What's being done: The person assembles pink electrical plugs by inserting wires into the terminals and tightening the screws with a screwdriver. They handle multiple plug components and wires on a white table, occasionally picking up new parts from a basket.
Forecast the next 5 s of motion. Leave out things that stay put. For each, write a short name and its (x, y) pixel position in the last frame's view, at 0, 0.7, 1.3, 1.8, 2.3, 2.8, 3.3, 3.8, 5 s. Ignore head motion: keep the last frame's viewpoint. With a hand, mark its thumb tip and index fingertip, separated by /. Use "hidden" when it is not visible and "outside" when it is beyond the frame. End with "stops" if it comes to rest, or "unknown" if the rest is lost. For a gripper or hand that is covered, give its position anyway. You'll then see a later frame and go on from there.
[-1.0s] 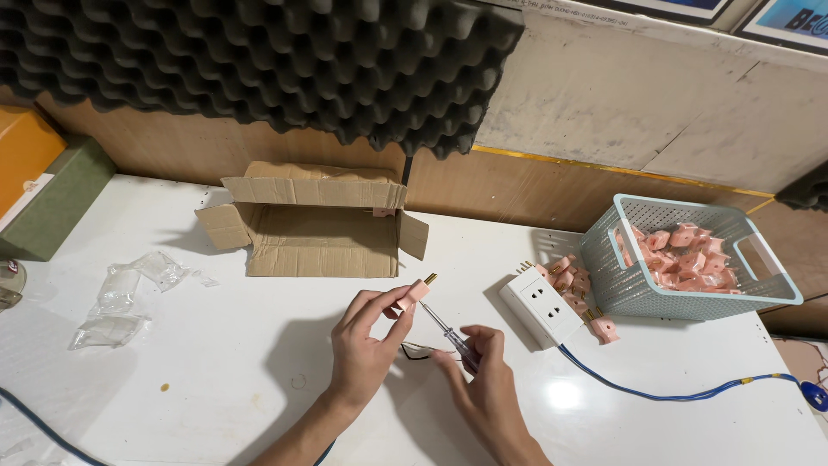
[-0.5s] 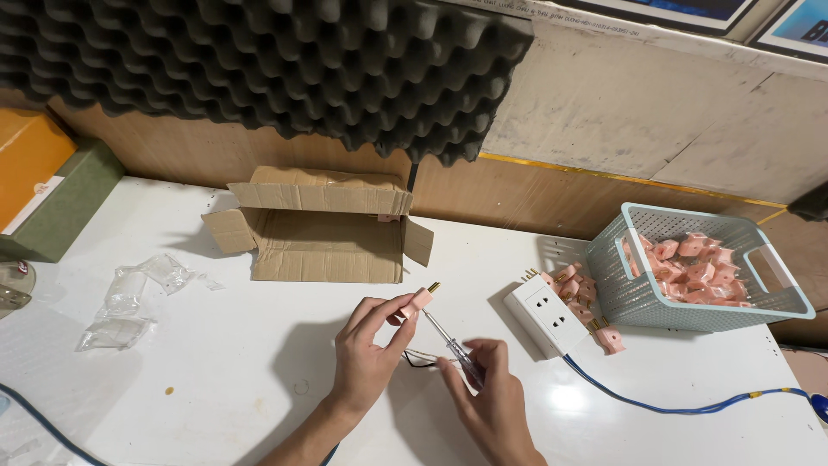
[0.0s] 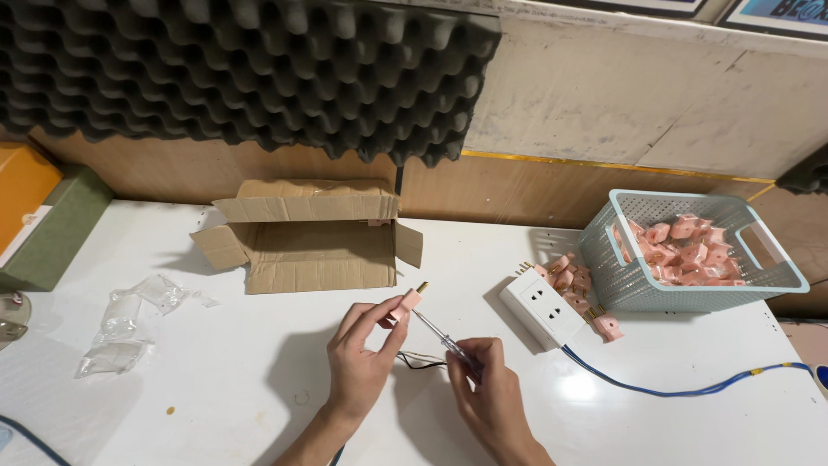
right hand: (449, 362)/(463, 351) (464, 350)/(459, 347) (460, 352)/(446, 360) (462, 345)/(441, 365) (458, 352)/(451, 354) (455, 356)/(457, 350) (453, 353)/(462, 344) (455, 354)/(460, 342) (453, 351)/(442, 368)

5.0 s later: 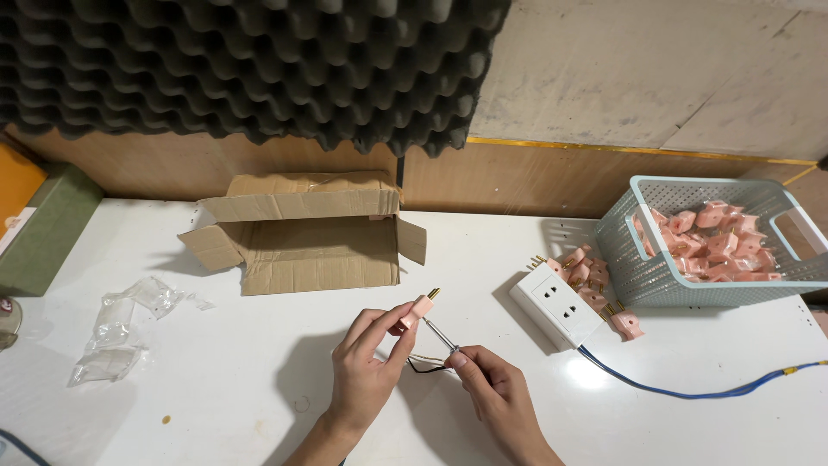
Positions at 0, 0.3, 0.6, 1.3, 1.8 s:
pink two-pin plug: (419, 308) (405, 301) (384, 291) (402, 288) (455, 358)
clear-handled screwdriver: (454, 348) (458, 344) (486, 318) (480, 318) (489, 324)
left hand: (410, 325)/(410, 309) (400, 318)/(394, 298) (387, 307)/(384, 298) (400, 306)/(400, 275) (455, 375)/(456, 348)
right hand: (459, 356)/(447, 374) (458, 353)/(454, 365) (485, 331)/(482, 325) (485, 330)/(491, 312) (458, 362)/(453, 339)

